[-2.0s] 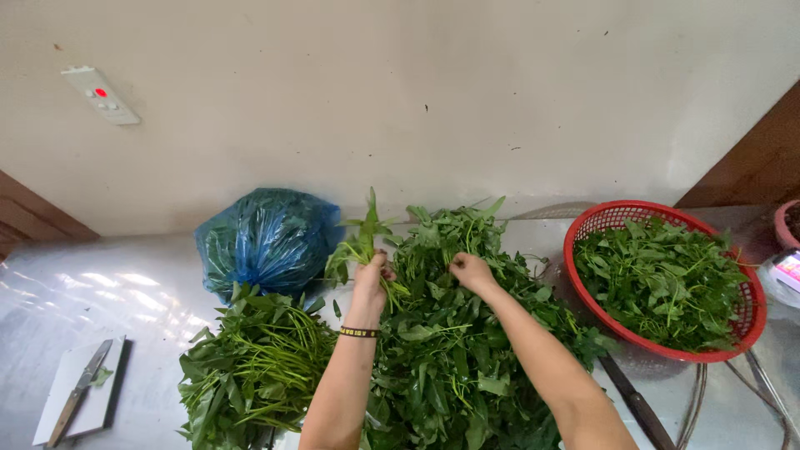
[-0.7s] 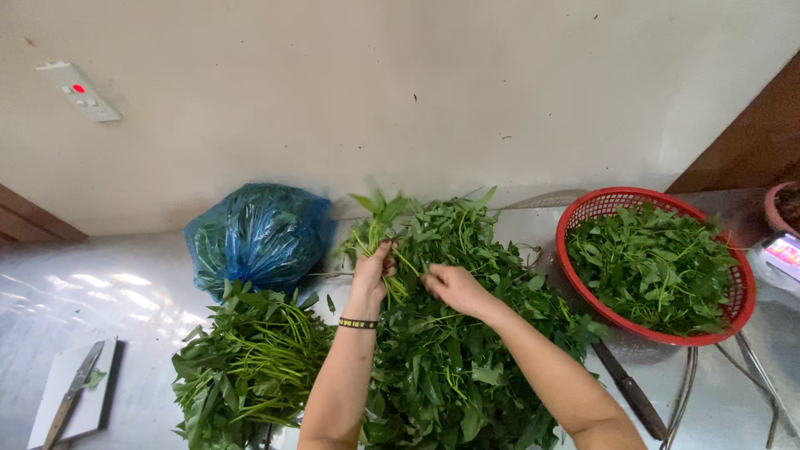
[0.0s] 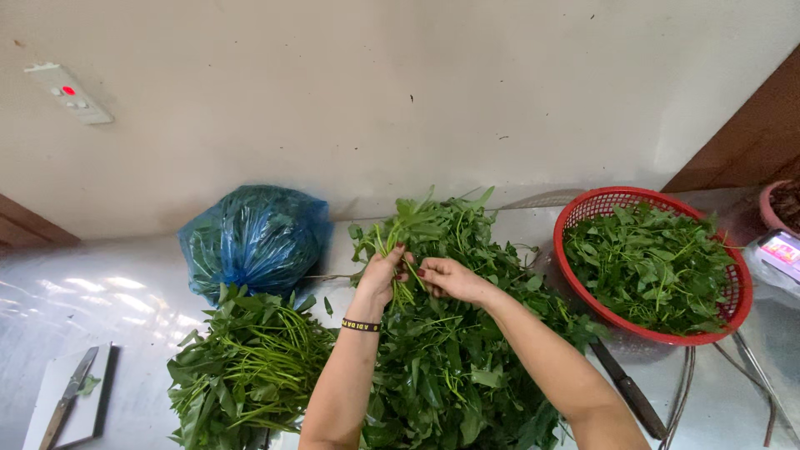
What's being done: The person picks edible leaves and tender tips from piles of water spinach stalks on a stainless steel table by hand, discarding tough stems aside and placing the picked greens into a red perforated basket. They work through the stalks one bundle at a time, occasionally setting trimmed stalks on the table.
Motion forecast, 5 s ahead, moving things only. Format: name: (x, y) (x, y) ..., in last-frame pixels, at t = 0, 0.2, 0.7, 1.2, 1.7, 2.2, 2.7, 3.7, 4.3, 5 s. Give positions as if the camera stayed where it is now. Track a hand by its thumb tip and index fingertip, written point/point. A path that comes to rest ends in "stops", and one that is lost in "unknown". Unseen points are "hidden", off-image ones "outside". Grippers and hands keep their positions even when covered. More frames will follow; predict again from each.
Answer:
bunch of water spinach stalks: (395, 243) (393, 241) (356, 231) (412, 241) (417, 240) (384, 269) (363, 248) (420, 241) (419, 242) (409, 235)
left hand: (398, 245)/(403, 248) (396, 240)/(401, 244) (367, 236)/(368, 237) (424, 254)/(427, 254) (426, 258)/(428, 257) (393, 286)/(396, 281) (369, 261)/(376, 254) (436, 252)/(435, 243) (432, 248)/(432, 253) (421, 235)/(422, 241)
right hand: (425, 272)/(428, 281) (425, 284)/(428, 284) (479, 274)/(469, 262) (479, 248)/(465, 238) (471, 247)/(465, 237) (583, 232)/(582, 221) (466, 256)/(473, 252) (448, 279)/(452, 276) (452, 254)/(452, 257) (454, 278)/(457, 269)

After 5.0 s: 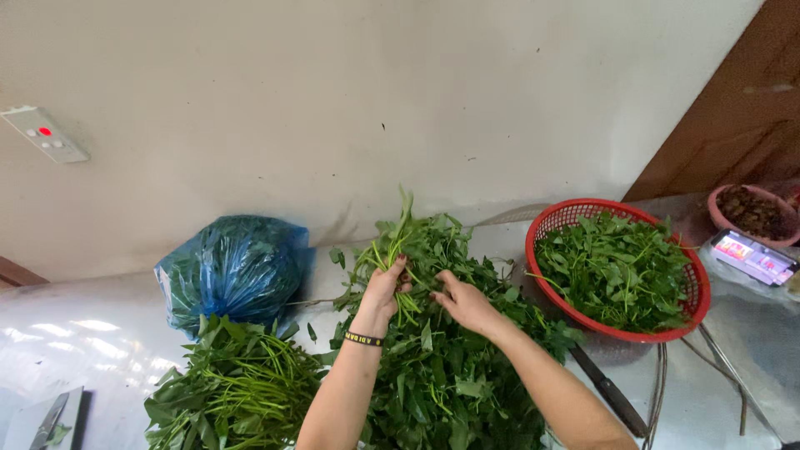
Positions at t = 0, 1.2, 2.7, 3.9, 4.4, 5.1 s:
bunch of water spinach stalks: (390, 255) (348, 266) (350, 261) (350, 263) (371, 255) (398, 262)
left hand: (402, 255)/(403, 261) (358, 258)/(366, 252) (361, 257)/(365, 255) (375, 266)/(370, 271) (389, 258)/(388, 259) (408, 270)/(411, 268)
right hand: (436, 294)/(439, 286) (444, 273)/(448, 269) (499, 257)/(496, 255) (439, 276)/(435, 273) (429, 283)/(436, 281) (432, 261)/(431, 263)

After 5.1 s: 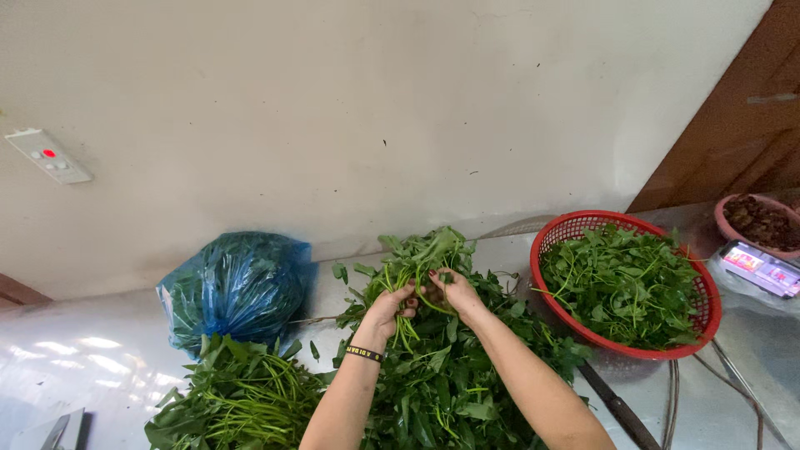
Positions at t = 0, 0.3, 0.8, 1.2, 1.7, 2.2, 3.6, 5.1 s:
bunch of water spinach stalks: (401, 276) (397, 277) (399, 277) (394, 270) (403, 277) (387, 273) (334, 281) (403, 286)
left hand: (411, 284)/(415, 282) (411, 278)/(420, 275) (414, 277)/(422, 276) (409, 276)/(411, 276) (423, 282)/(425, 286) (408, 269)/(410, 275) (353, 282)/(354, 276) (420, 295)/(420, 296)
right hand: (435, 275)/(434, 277) (440, 299)/(433, 300) (459, 290)/(459, 289) (453, 322)/(449, 308) (428, 279)/(436, 278) (441, 333)/(449, 332) (427, 293)/(415, 269) (445, 313)/(450, 315)

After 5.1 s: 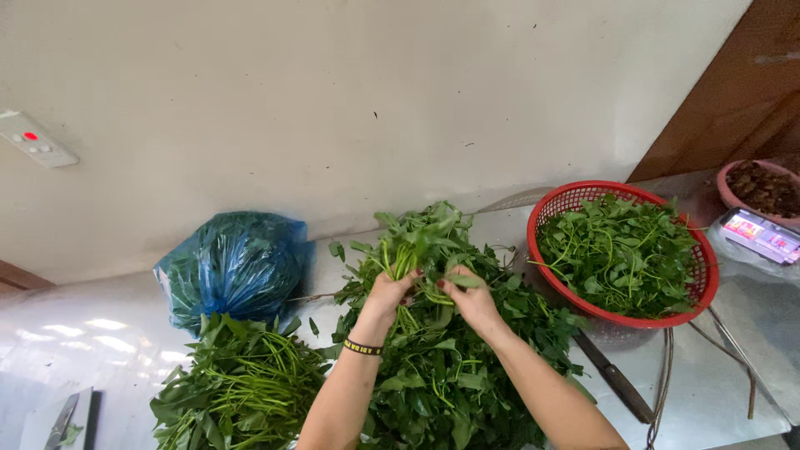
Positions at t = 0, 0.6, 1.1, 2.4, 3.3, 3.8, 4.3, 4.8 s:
bunch of water spinach stalks: (400, 262) (399, 250) (376, 247) (305, 279) (403, 253) (382, 255) (399, 247) (387, 243)
left hand: (418, 270)/(418, 272) (420, 268)/(419, 267) (396, 250)/(394, 255) (329, 270)/(330, 269) (417, 258)/(425, 256) (399, 258)/(405, 259) (422, 248)/(422, 253) (402, 250)/(400, 248)
right hand: (443, 288)/(448, 290) (448, 311)/(455, 272) (438, 300)/(443, 295) (401, 284)/(402, 279) (464, 262)/(460, 262) (463, 260)/(459, 261) (440, 279)/(444, 266) (470, 281)/(463, 283)

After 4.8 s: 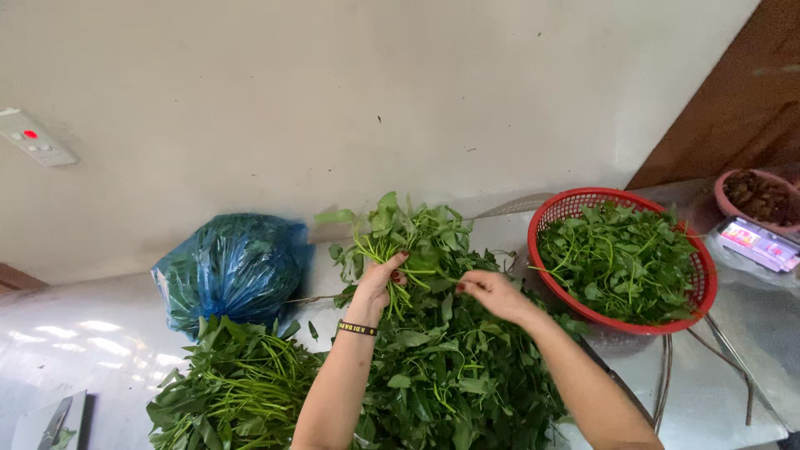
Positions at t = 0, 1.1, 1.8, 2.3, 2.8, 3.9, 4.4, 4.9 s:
bunch of water spinach stalks: (388, 246) (394, 250) (403, 254) (391, 244) (421, 253) (336, 248) (403, 259) (403, 258)
left hand: (402, 254)/(400, 252) (414, 277)/(407, 260) (415, 270)/(416, 267) (399, 253)/(401, 252) (425, 268)/(429, 269) (351, 253)/(355, 252) (427, 269)/(426, 266) (421, 266)/(420, 265)
right hand: (470, 285)/(463, 287) (420, 268)/(424, 268) (424, 268)/(423, 267) (445, 299)/(449, 284) (442, 284)/(435, 289) (463, 295)/(461, 289) (445, 282)/(452, 275) (446, 305)/(453, 305)

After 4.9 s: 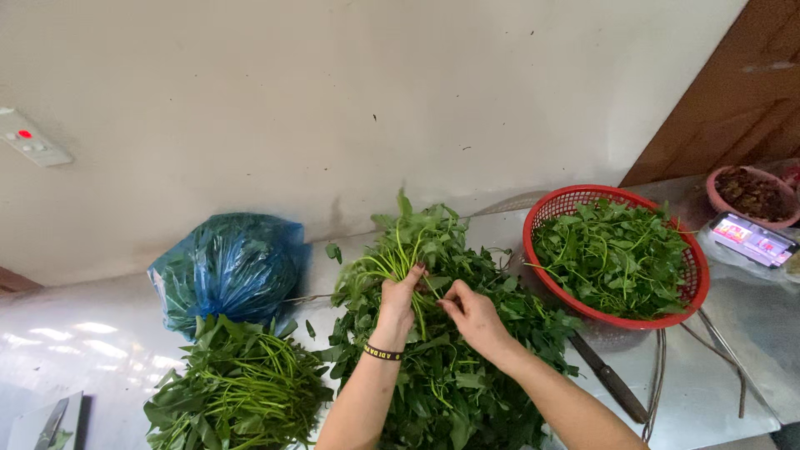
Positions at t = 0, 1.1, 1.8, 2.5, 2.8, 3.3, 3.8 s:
bunch of water spinach stalks: (400, 256) (366, 259) (317, 269) (219, 386) (245, 375) hidden hidden
single water spinach stalk: hidden hidden hidden hidden hidden (394, 273) (411, 268)
left hand: (418, 264)/(417, 264) (388, 255)/(390, 256) (333, 264)/(340, 260) (156, 402)/(161, 398) (231, 367)/(240, 350) (265, 350)/(252, 337) (398, 278)/(396, 278)
right hand: (443, 303)/(450, 302) (458, 299)/(453, 277) (407, 318)/(406, 266) (263, 385)/(256, 365) (271, 401)/(261, 370) (388, 293)/(404, 283) (416, 285)/(420, 282)

